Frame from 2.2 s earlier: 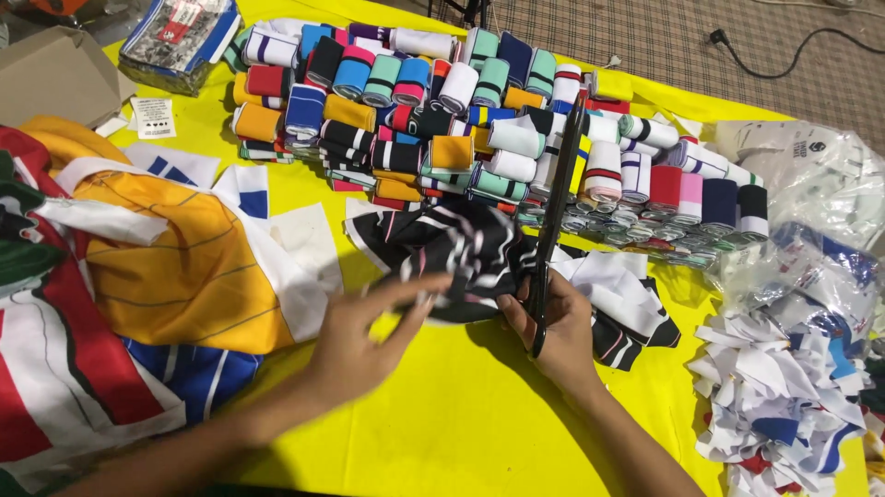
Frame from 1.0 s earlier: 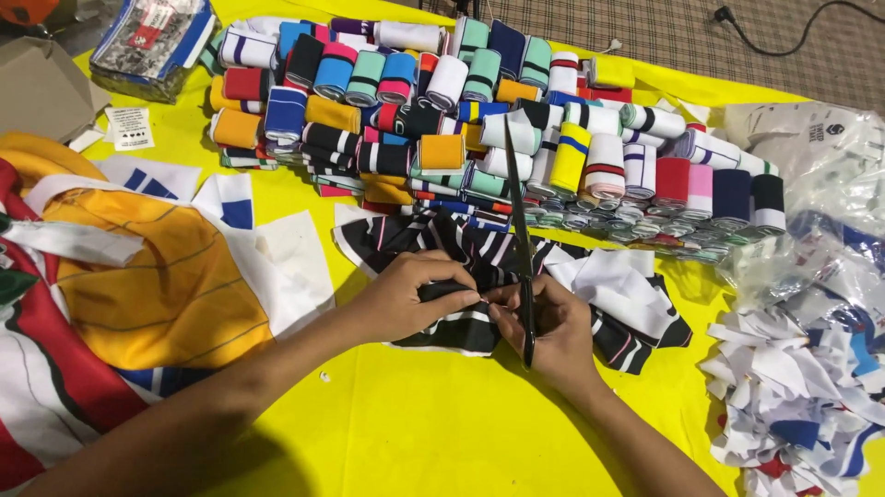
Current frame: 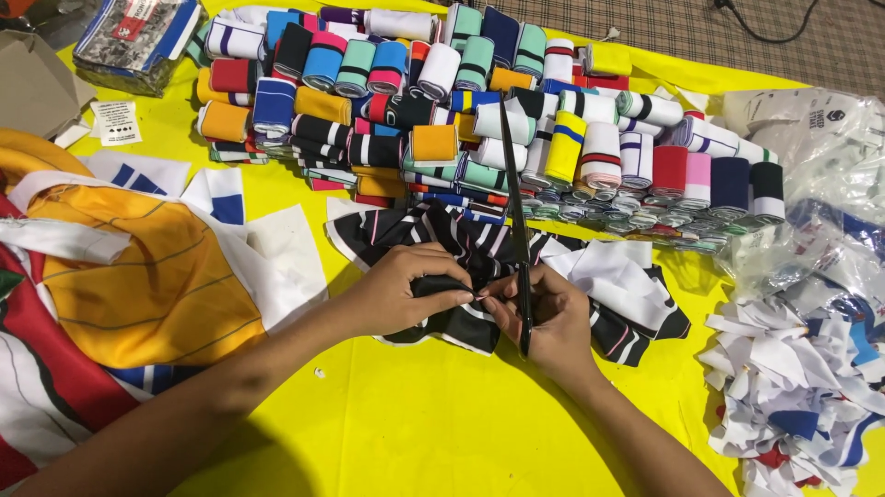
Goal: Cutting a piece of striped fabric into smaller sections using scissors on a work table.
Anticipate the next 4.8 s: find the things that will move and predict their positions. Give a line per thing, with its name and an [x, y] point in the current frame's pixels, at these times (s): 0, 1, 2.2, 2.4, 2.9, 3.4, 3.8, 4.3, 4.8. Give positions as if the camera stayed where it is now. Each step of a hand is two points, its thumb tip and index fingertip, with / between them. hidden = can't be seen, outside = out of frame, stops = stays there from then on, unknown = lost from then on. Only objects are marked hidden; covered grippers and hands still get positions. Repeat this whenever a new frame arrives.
black tailor scissors: [520, 237] [517, 239] [508, 241] [509, 241] [504, 244] [503, 244] [502, 244] [511, 239] [511, 244]
left hand: [466, 295]/[475, 291] [462, 292]/[472, 290] [463, 297]/[471, 291] [464, 296]/[471, 291] [463, 297]/[471, 292] [465, 299]/[471, 292] [466, 300]/[472, 291] [463, 292]/[471, 292] [475, 296]/[464, 274]

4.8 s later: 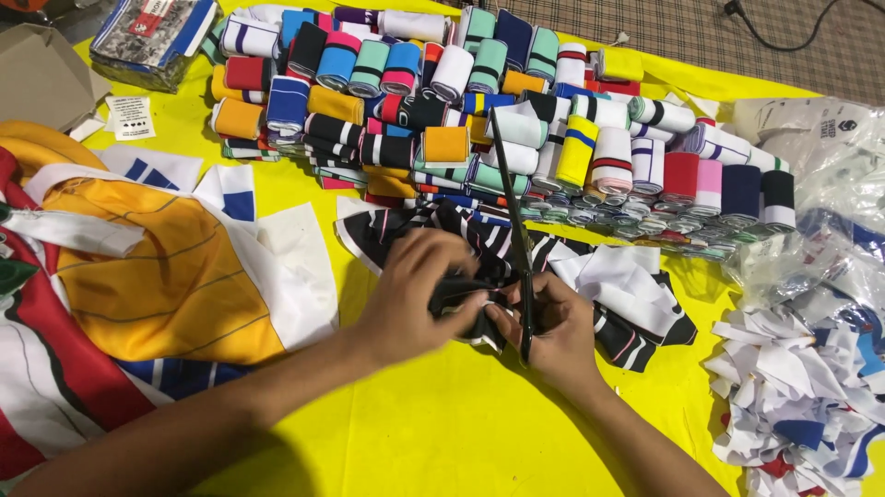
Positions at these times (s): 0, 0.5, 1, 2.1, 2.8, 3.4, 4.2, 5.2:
black tailor scissors: [520, 246] [550, 235] [508, 254] [555, 246] [497, 292] [464, 308] [477, 308] [473, 314]
black striped fabric: [491, 269] [500, 262] [487, 264] [497, 261] [511, 260] [501, 243] [514, 272] [501, 268]
left hand: [484, 296]/[473, 274] [489, 317]/[473, 258] [460, 294]/[447, 286] [471, 312]/[475, 294] [418, 222]/[429, 196] [395, 193]/[407, 155] [421, 252]/[419, 175] [426, 260]/[414, 179]
right hand: [485, 312]/[507, 298] [505, 296]/[521, 292] [487, 317]/[505, 306] [486, 317]/[506, 306] [494, 376]/[491, 385] [501, 375]/[483, 401] [493, 362]/[498, 376] [481, 385]/[502, 391]

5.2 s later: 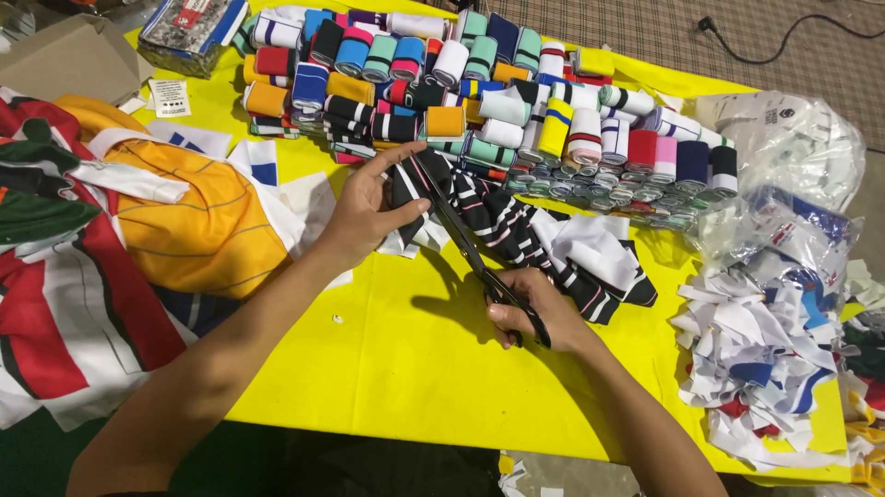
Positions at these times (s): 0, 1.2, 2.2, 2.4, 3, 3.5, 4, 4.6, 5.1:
left hand: [432, 213]/[423, 146] [436, 219]/[420, 141] [433, 216]/[412, 136] [435, 215]/[409, 134] [435, 218]/[410, 134] [437, 225]/[411, 136] [440, 229]/[413, 135] stops

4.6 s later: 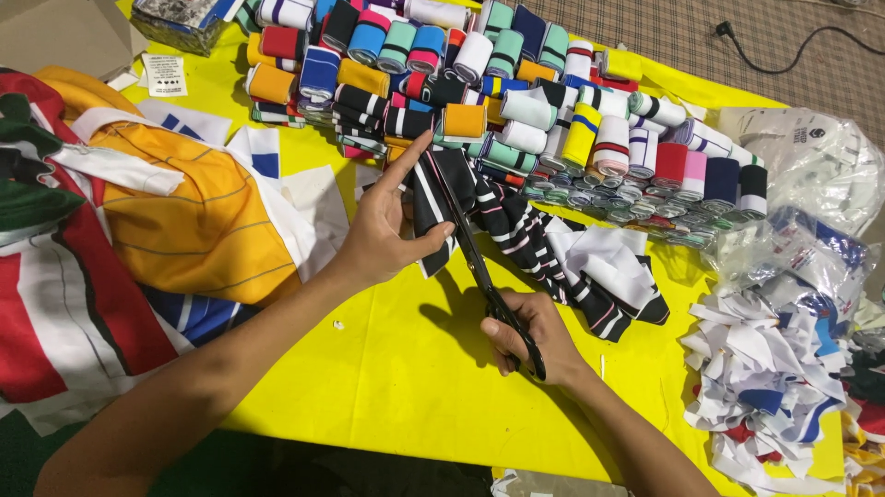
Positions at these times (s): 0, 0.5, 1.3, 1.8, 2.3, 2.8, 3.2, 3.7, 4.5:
left hand: [455, 239]/[432, 135] [458, 242]/[434, 134] [434, 196]/[426, 138] [450, 223]/[430, 144] [452, 225]/[426, 145] [450, 224]/[425, 142] [451, 227]/[427, 144] [451, 229]/[426, 145] [455, 236]/[430, 143]
right hand: [477, 324]/[494, 349] [485, 327]/[492, 347] [481, 325]/[494, 348] [495, 339]/[490, 351] [487, 339]/[484, 351] [484, 336]/[483, 352] [483, 333]/[483, 353] [476, 329]/[482, 355] [484, 335]/[485, 352]

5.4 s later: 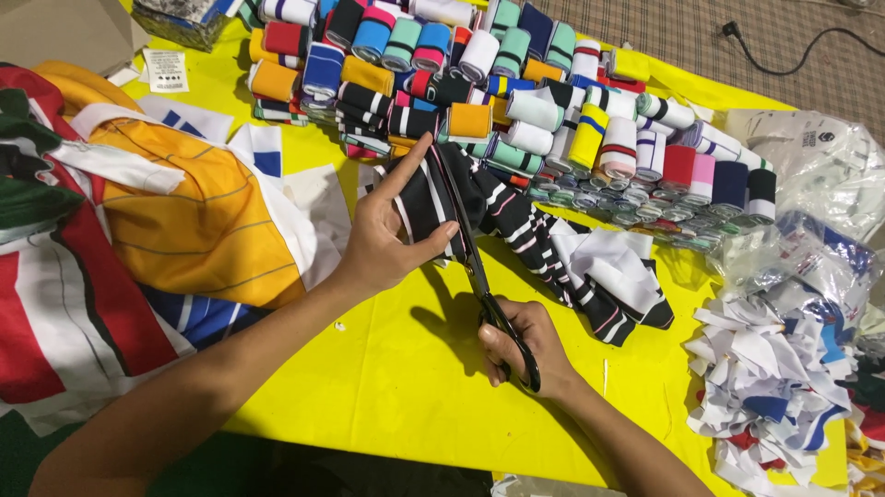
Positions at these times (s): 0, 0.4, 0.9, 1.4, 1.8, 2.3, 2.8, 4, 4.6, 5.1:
left hand: [459, 237]/[433, 142] [461, 243]/[433, 139] [458, 240]/[433, 136] [445, 213]/[427, 140] [444, 223]/[428, 138] [448, 229]/[437, 142] [450, 231]/[439, 143] [454, 240]/[439, 139] [442, 210]/[432, 144] [448, 219]/[437, 140]
right hand: [479, 326]/[488, 354] [485, 335]/[490, 357] [485, 325]/[492, 351] [481, 326]/[489, 354] [487, 338]/[492, 355] [485, 340]/[491, 356] [482, 331]/[490, 356] [483, 330]/[493, 353] [479, 328]/[492, 354] [491, 345]/[491, 354]

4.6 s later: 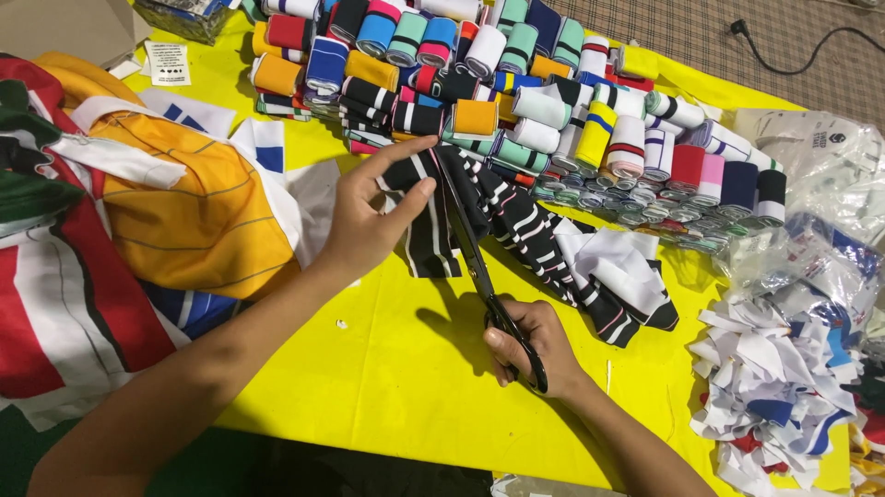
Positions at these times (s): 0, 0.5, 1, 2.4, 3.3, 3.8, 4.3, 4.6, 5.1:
left hand: [445, 208]/[436, 142] [451, 218]/[441, 138] [452, 222]/[442, 137] [458, 228]/[442, 131] [443, 210]/[434, 128] [448, 218]/[433, 129] [452, 223]/[438, 136] stops
right hand: [480, 328]/[493, 355] [492, 346]/[492, 354] [486, 343]/[487, 357] [484, 339]/[493, 356] [480, 326]/[489, 354] [487, 344]/[489, 357] [485, 345]/[484, 356] [484, 343]/[485, 358] [478, 331]/[486, 354]

